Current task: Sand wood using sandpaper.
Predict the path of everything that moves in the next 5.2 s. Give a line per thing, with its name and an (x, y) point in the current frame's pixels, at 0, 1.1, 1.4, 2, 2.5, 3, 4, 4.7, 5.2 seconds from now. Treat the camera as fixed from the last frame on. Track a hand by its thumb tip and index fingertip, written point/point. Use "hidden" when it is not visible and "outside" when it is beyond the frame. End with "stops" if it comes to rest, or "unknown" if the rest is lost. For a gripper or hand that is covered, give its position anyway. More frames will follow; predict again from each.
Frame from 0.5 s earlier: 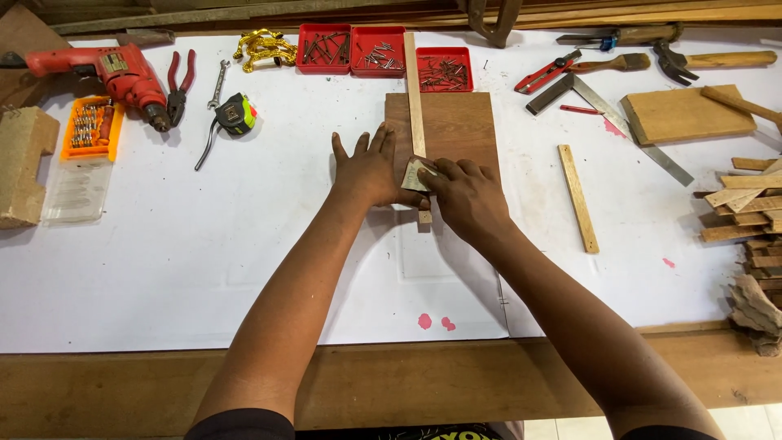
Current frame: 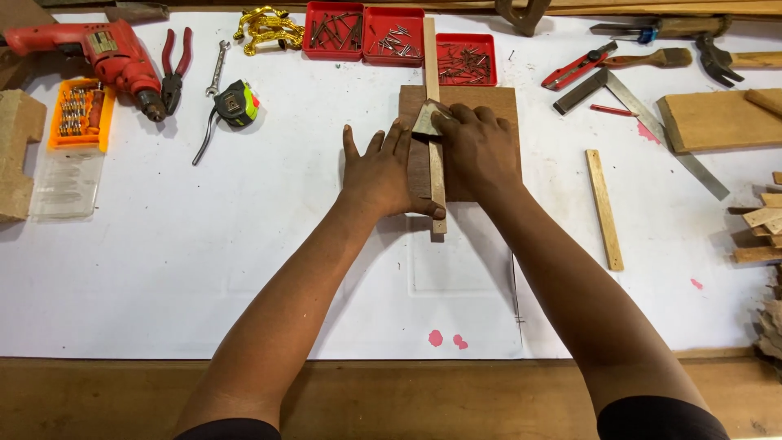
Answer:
folded piece of sandpaper: (428, 120) (427, 159) (425, 108) (428, 174) (429, 143) (424, 124) (426, 110) (432, 186) (427, 129)
right hand: (439, 139)/(437, 119) (441, 183)/(435, 154) (440, 126)/(433, 109) (448, 191)/(436, 170) (441, 162)/(437, 140) (440, 139)/(433, 123) (441, 126)/(435, 108) (437, 210)/(441, 185) (443, 144)/(437, 128)

